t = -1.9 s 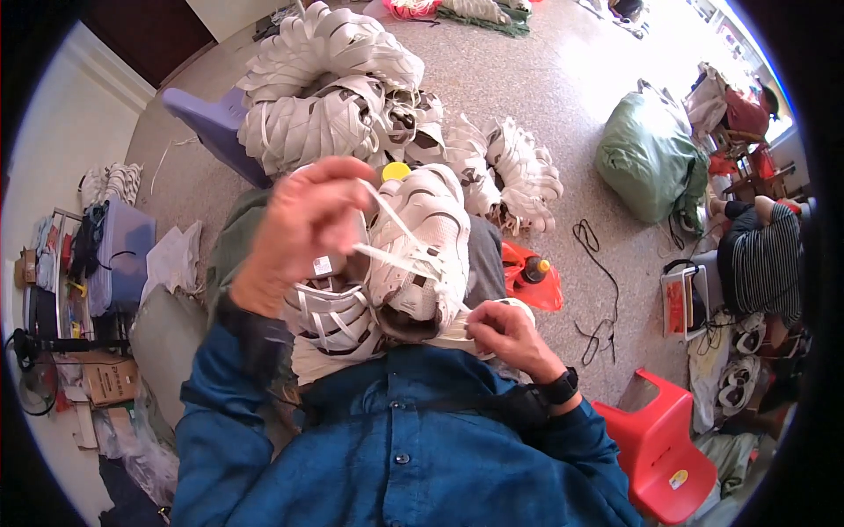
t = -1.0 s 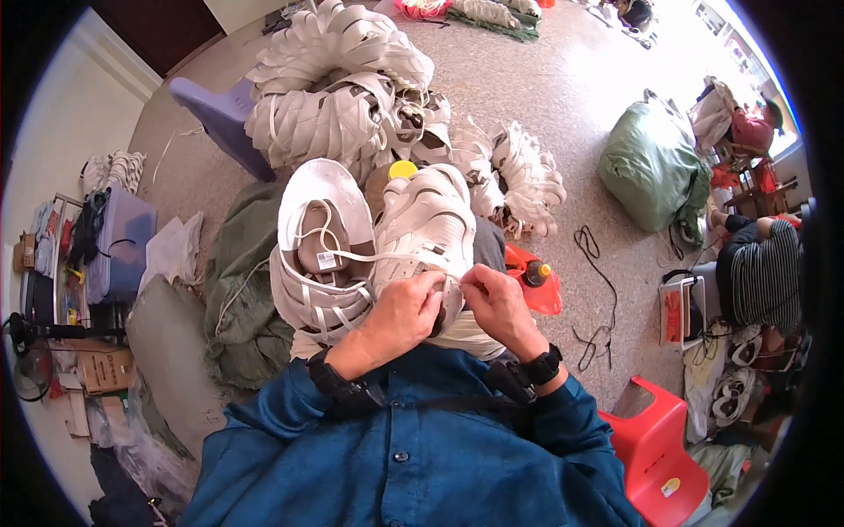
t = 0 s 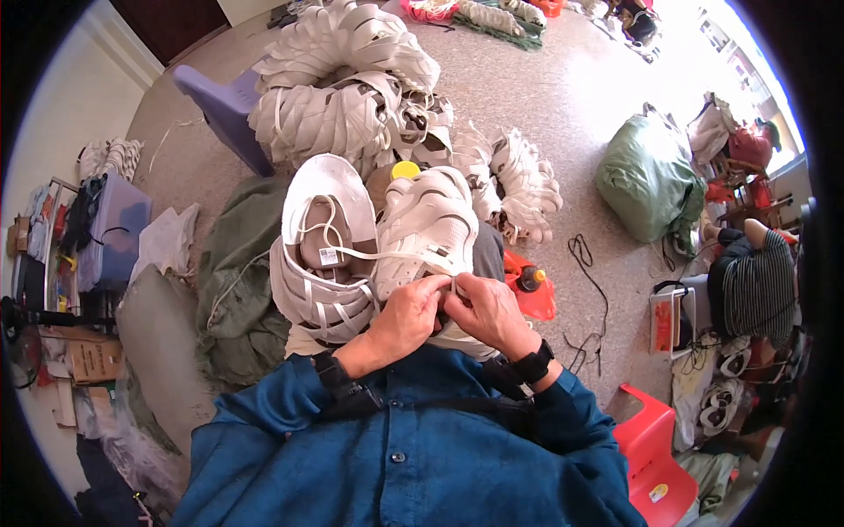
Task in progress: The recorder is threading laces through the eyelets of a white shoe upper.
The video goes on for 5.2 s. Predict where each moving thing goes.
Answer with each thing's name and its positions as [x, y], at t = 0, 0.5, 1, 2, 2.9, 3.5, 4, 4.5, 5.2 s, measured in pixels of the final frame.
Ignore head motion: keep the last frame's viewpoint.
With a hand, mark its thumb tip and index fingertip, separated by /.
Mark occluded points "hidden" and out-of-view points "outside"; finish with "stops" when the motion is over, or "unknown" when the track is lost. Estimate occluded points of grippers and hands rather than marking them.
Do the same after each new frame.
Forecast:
white shoelace: [425, 265] [419, 267] [432, 267] [427, 266] [440, 263] [445, 260] [440, 257] [432, 254] [445, 261]
left hand: [444, 290]/[452, 277] [294, 246]/[307, 249] [417, 293]/[425, 277] [328, 342]/[325, 316] [395, 277]/[406, 263] [407, 251]/[406, 245] [414, 254]/[412, 250] [404, 281]/[411, 258] [409, 277]/[406, 265]
right hand: [452, 296]/[465, 295] [457, 290]/[466, 272] [455, 296]/[461, 290] [455, 300]/[465, 272] [550, 253]/[542, 252] [562, 279]/[557, 274] [479, 284]/[470, 277] [433, 276]/[425, 275] [589, 356]/[588, 368]

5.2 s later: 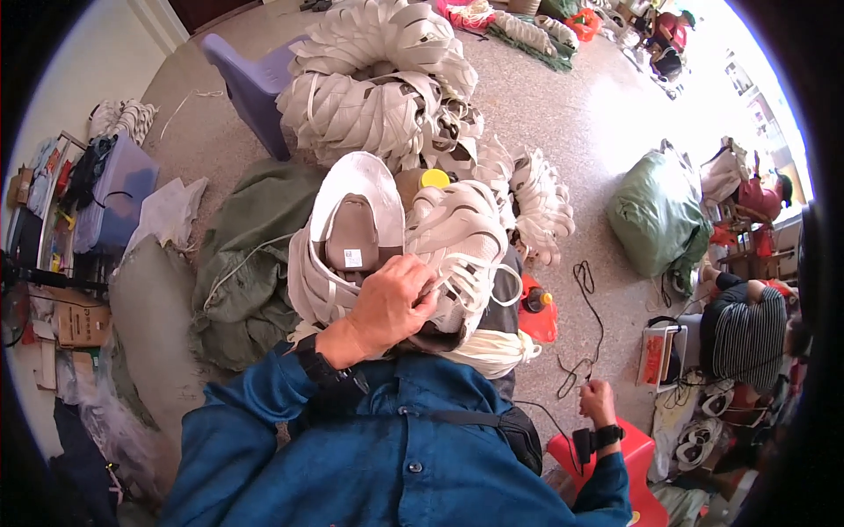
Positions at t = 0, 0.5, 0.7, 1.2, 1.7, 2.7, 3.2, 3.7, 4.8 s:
white shoelace: [462, 275] [454, 271] [458, 280] [461, 285] [461, 279] [469, 281] [472, 291] [462, 279] [451, 259]
white shoe upper: [454, 277] [452, 274] [449, 278] [455, 280] [454, 275] [458, 276] [456, 279] [445, 282] [433, 264]
left hand: [433, 291]/[431, 278] [437, 293]/[433, 282] [431, 292]/[427, 281] [443, 289]/[453, 258] [443, 306]/[450, 278] [435, 290]/[452, 277] [434, 313]/[449, 298] [418, 319]/[430, 318] [449, 283]/[454, 269]
right hand: [584, 381]/[582, 393] [453, 292]/[464, 283] [480, 316]/[490, 317] [541, 347]/[545, 343] [480, 304]/[487, 311] [502, 272]/[500, 266] [527, 289]/[518, 285] [563, 330]/[565, 318] [470, 286]/[474, 267]

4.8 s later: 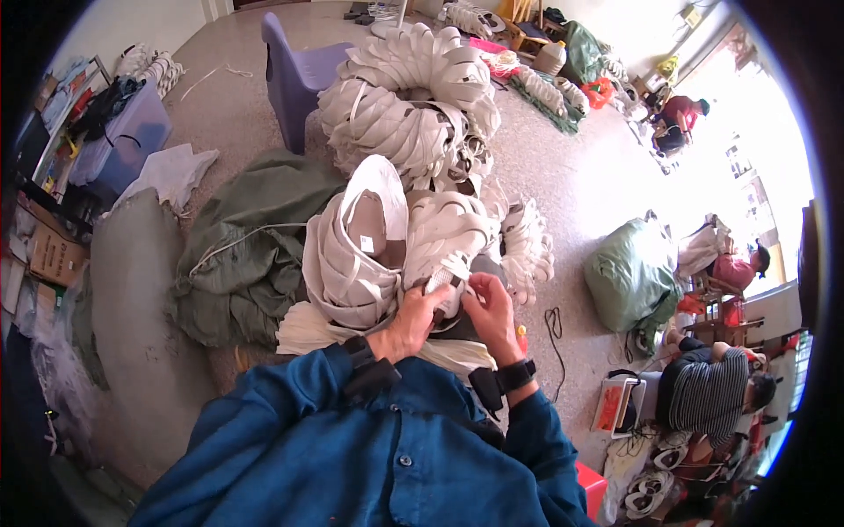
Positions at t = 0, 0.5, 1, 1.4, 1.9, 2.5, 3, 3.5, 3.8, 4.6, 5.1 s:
left hand: [449, 287]/[453, 277] [450, 297]/[454, 285] [444, 285]/[451, 282] [447, 288]/[455, 285] [444, 289]/[449, 285] [440, 292]/[446, 289] [445, 294]/[451, 293] stops
right hand: [465, 294]/[471, 279] [481, 311]/[483, 324] [598, 343]/[582, 352] [468, 302]/[475, 308] [632, 348]/[619, 354] [543, 330]/[536, 326] [465, 298]/[467, 302] [466, 296]/[467, 291] [467, 296]/[468, 285] [468, 303]/[471, 296] [471, 291]/[473, 278]

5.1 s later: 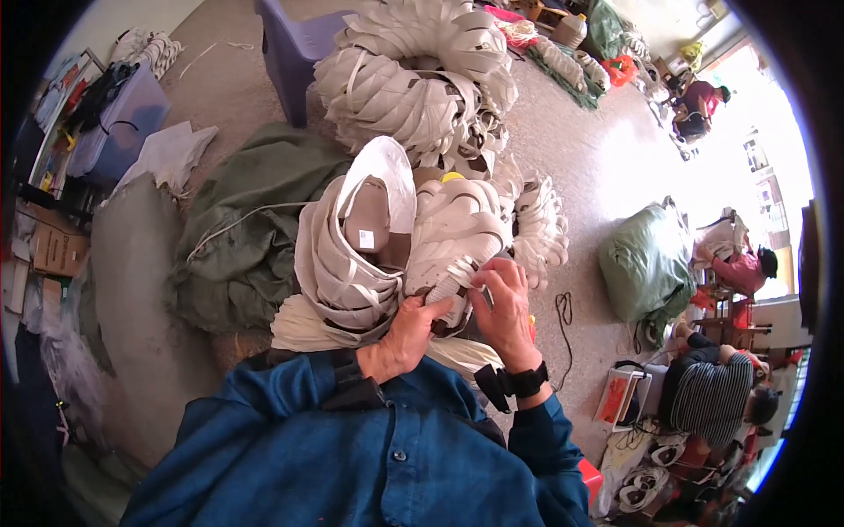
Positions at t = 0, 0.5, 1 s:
white shoelace: [463, 271] [427, 264] [444, 272]
white shoe upper: [444, 269] [433, 247] [446, 265]
left hand: [449, 298]/[459, 292] [441, 280]/[453, 273] [448, 286]/[457, 280]
right hand: [476, 292]/[479, 278] [437, 270]/[425, 278] [465, 287]/[469, 293]

